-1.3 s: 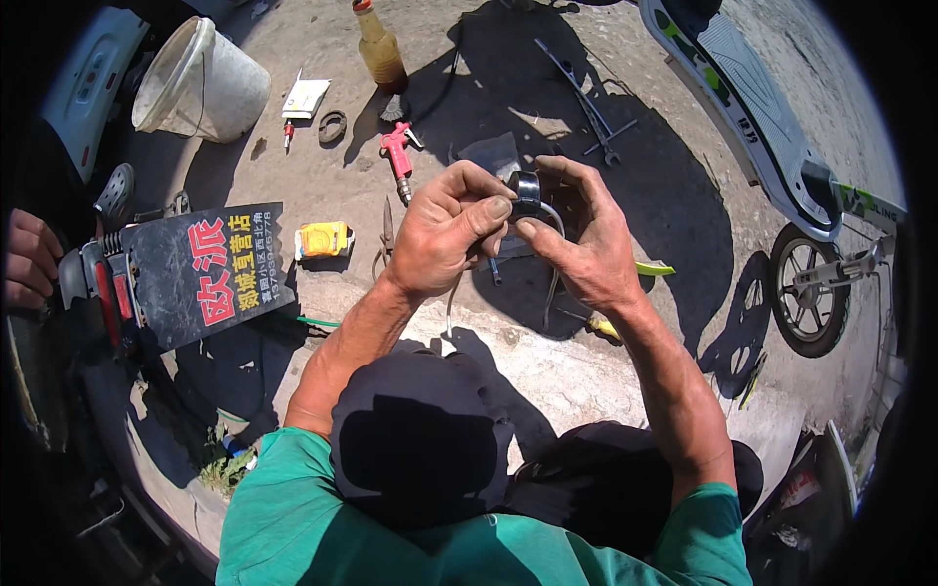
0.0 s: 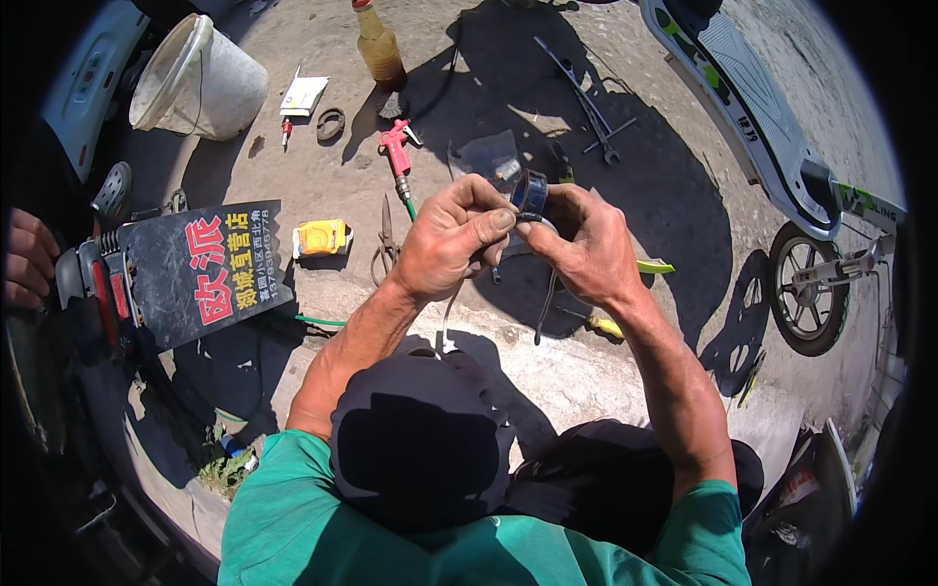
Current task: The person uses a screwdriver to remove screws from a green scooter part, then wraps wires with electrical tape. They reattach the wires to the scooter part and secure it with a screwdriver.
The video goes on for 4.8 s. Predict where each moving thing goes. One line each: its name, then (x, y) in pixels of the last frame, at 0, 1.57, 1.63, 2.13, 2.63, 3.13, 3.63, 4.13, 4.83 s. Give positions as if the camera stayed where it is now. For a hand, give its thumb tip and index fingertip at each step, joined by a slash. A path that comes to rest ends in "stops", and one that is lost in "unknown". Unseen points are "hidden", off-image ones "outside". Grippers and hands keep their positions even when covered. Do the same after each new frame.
black electrical tape roll: (531, 193) (545, 185) (549, 183) (557, 184) (551, 174) (543, 203) (529, 177) (526, 175) (528, 222)
U-shaped metal wire stay: (517, 217) (527, 207) (530, 208) (531, 206) (537, 211) (548, 179) (535, 195) (524, 210) (534, 193)
left hand: (504, 212)/(507, 210) (508, 200)/(508, 199) (511, 202)/(511, 200) (513, 198)/(510, 199) (550, 194)/(544, 167) (541, 239)/(540, 185) (531, 202)/(504, 159) (525, 185)/(531, 159) (521, 212)/(525, 171)
right hand: (524, 232)/(536, 187) (538, 217)/(558, 213) (540, 218)/(561, 223) (540, 210)/(539, 226) (538, 208)/(536, 219) (568, 184)/(563, 194) (547, 198)/(551, 203) (536, 213)/(547, 214) (553, 197)/(555, 203)

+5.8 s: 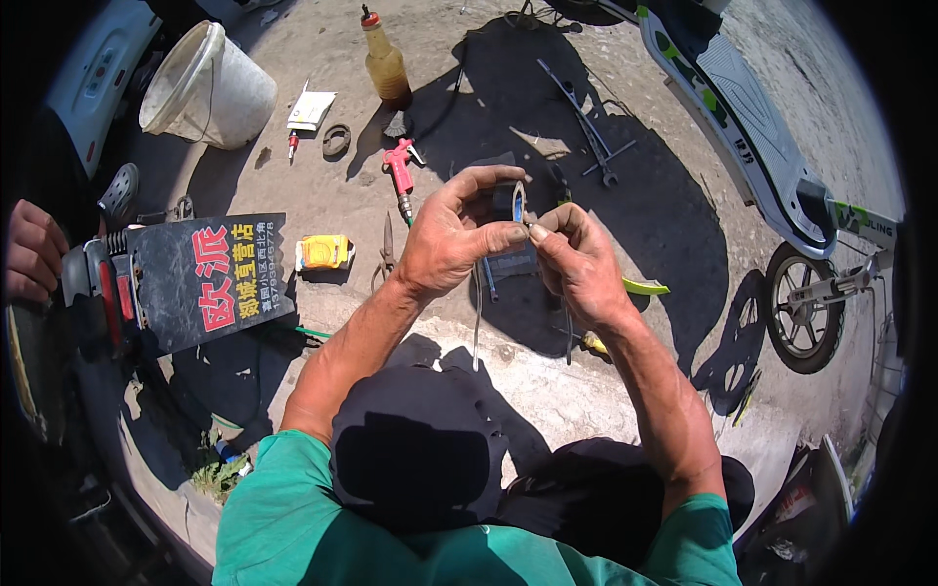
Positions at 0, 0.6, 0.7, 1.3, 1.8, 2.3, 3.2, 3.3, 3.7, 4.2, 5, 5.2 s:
black electrical tape roll: (510, 204) (517, 239) (516, 233) (511, 204) (525, 238) (536, 192) (557, 204) (565, 201) (558, 225) (546, 237) (528, 247) (523, 241)
left hand: (525, 239)/(519, 174) (512, 236)/(516, 194) (520, 244)/(525, 200) (525, 239)/(515, 170) (514, 232)/(518, 200) (521, 227)/(517, 188) (531, 232)/(538, 211) (531, 228)/(535, 208) (525, 223)/(524, 225) (520, 221)/(521, 220) (519, 232)/(517, 220) (515, 228)/(516, 213)
right hand: (532, 225)/(537, 234) (538, 222)/(533, 223) (538, 222)/(537, 223) (533, 226)/(523, 232) (542, 221)/(528, 219) (547, 219)/(548, 220) (537, 217)/(534, 212) (543, 212)/(537, 206) (540, 238)/(538, 201) (553, 234)/(538, 206) (540, 240)/(533, 226) (547, 227)/(533, 222)

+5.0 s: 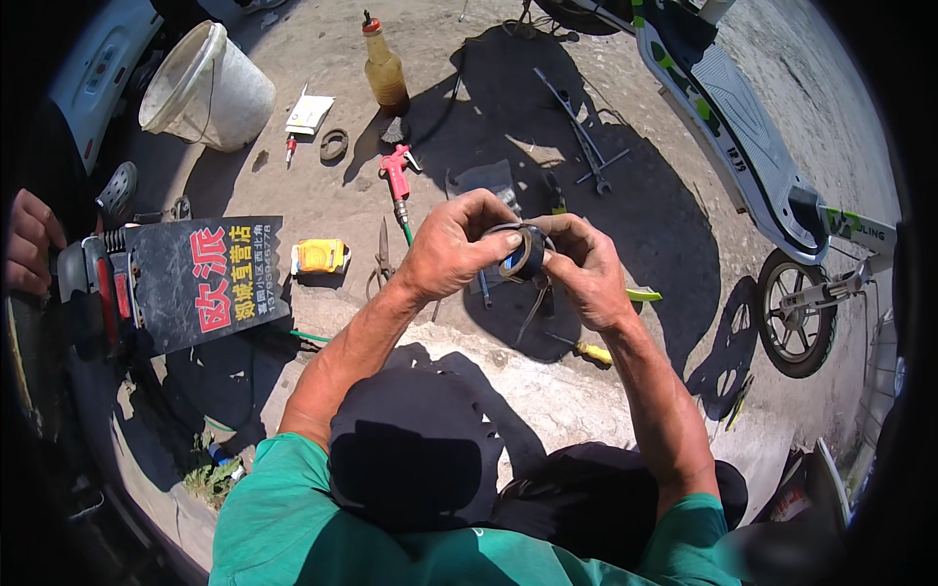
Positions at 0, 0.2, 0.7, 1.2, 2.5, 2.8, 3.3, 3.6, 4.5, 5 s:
black electrical tape roll: (523, 253) (518, 248) (530, 235) (530, 232) (518, 249) (511, 239) (518, 214) (510, 207) (506, 245) (516, 210)
left hand: (515, 238)/(513, 227) (511, 235)/(512, 220) (537, 253)/(524, 229) (533, 245)/(510, 231) (517, 270)/(529, 229) (519, 253)/(524, 209) (520, 245)/(526, 189) (516, 243)/(515, 180) (512, 268)/(514, 214) (504, 233)/(511, 186)
right hand: (534, 246)/(528, 233) (541, 234)/(528, 229) (554, 228)/(555, 226) (557, 225)/(558, 230) (553, 218)/(556, 228) (541, 230)/(547, 240) (535, 237)/(544, 245) (533, 235)/(539, 241) (533, 234)/(536, 238) (526, 240)/(533, 242)

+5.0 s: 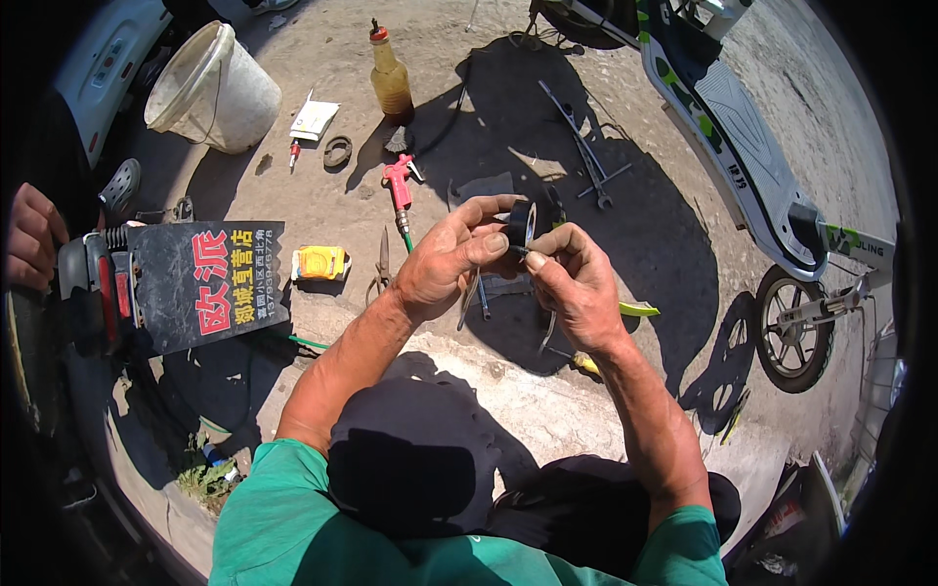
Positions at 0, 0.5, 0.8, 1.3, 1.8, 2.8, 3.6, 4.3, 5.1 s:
black electrical tape roll: (520, 226) (541, 237) (557, 232) (537, 250) (518, 265) (514, 262) (505, 285) (490, 316) (479, 341)
U-shaped metal wire stay: (520, 251) (518, 257) (529, 258) (526, 236) (528, 236) (529, 243) (513, 268) (516, 275) (527, 242)
left hand: (508, 249)/(516, 201) (522, 269)/(528, 225) (516, 259)/(518, 256) (510, 243)/(520, 240) (510, 239)/(521, 235) (510, 240)/(505, 229) (508, 287)/(521, 274) (514, 289)/(517, 295) (489, 333)/(494, 333)
right hand: (529, 256)/(536, 258) (530, 240)/(522, 236) (540, 235)/(537, 217) (524, 275)/(546, 218) (550, 254)/(541, 233) (539, 253)/(541, 259) (520, 273)/(518, 274) (519, 277)/(523, 284) (540, 250)/(546, 256)

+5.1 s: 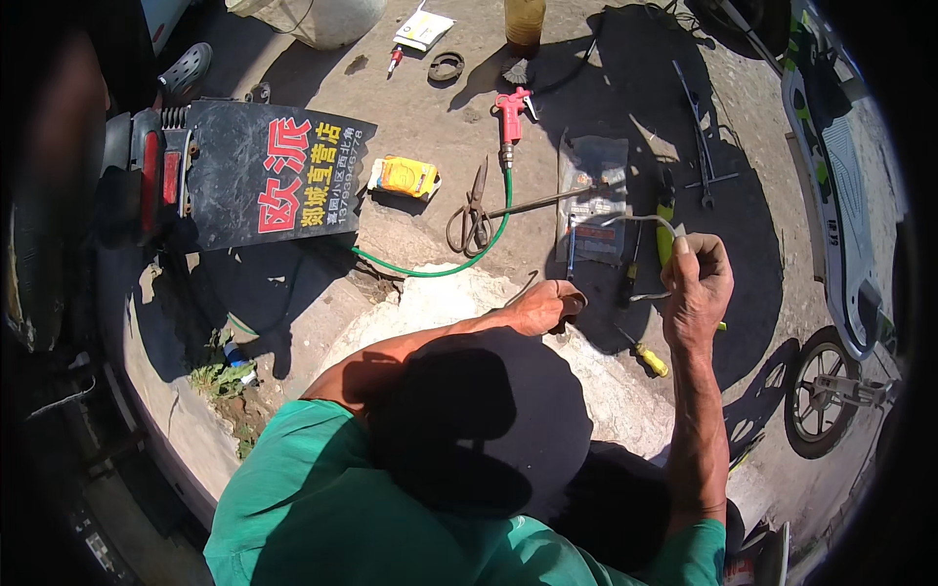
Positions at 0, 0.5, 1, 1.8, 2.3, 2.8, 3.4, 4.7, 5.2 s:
black electrical tape roll: (569, 303) (456, 230) stops
U-shaped metal wire stay: (667, 224) (664, 228) (654, 216) (644, 233) (644, 240) (633, 243) (623, 252) (601, 225) (583, 210)
lime green scooter fender: (664, 242) (664, 242) (664, 242) (664, 242) (664, 242) (664, 242) (664, 242) (677, 260) (664, 216)
left hand: (575, 296)/(577, 297) (470, 235)/(460, 214) (624, 229)/(626, 241) (623, 233)/(623, 253) (631, 241)/(632, 264) (615, 246)/(614, 253) (609, 254)/(609, 266) (583, 245)/(578, 259) (567, 227)/(566, 244)
right hand: (680, 238)/(679, 245) (674, 218)/(662, 236) (682, 216)/(658, 221) (664, 231)/(649, 254) (658, 248)/(655, 245) (649, 243)/(635, 270) (638, 251)/(622, 275) (660, 239)/(661, 246) (666, 244)/(667, 237)

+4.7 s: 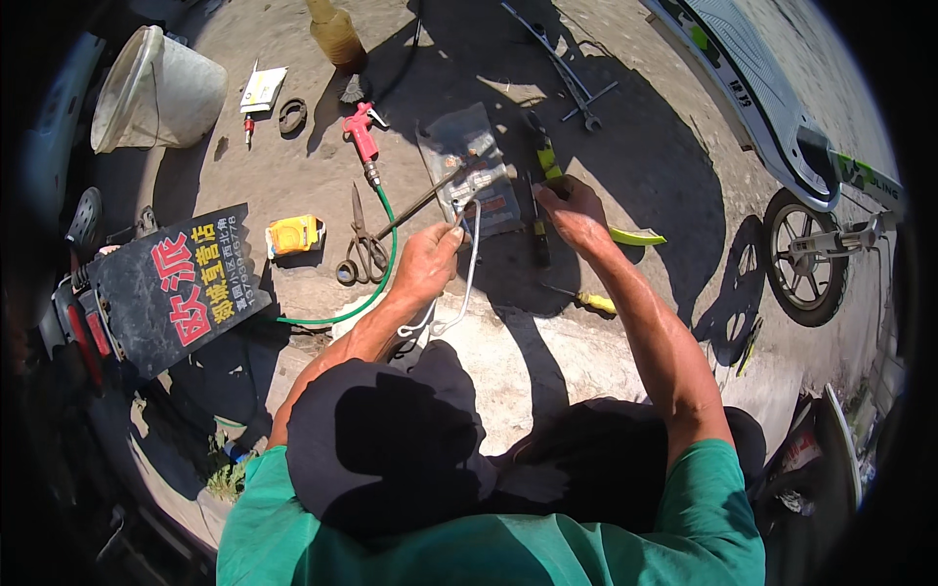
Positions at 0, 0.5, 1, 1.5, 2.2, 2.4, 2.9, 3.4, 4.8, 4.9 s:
U-shaped metal wire stay: (471, 204) (445, 198) (469, 153) (474, 163) (488, 187) stops
lime green scooter fender: (569, 198) (533, 159) (493, 164) (483, 171) (491, 201) (493, 200) (492, 203) (484, 202) (472, 217) (475, 210)
left hand: (459, 232)/(465, 246) (435, 223)/(445, 238) (452, 185)/(453, 200) (452, 198)/(462, 210) (459, 214)/(479, 221) (461, 216)/(480, 223) (469, 218)/(482, 225) (470, 225)/(482, 229) (457, 191)/(465, 196) (454, 190)/(463, 193)
right hand: (539, 186)/(548, 192) (552, 187)/(553, 179) (520, 203)/(517, 187) (513, 209)/(515, 181) (507, 207)/(513, 169) (505, 205)/(512, 169) (487, 202)/(516, 191) (485, 202)/(509, 194) (491, 200)/(490, 196) (492, 198)/(493, 191)

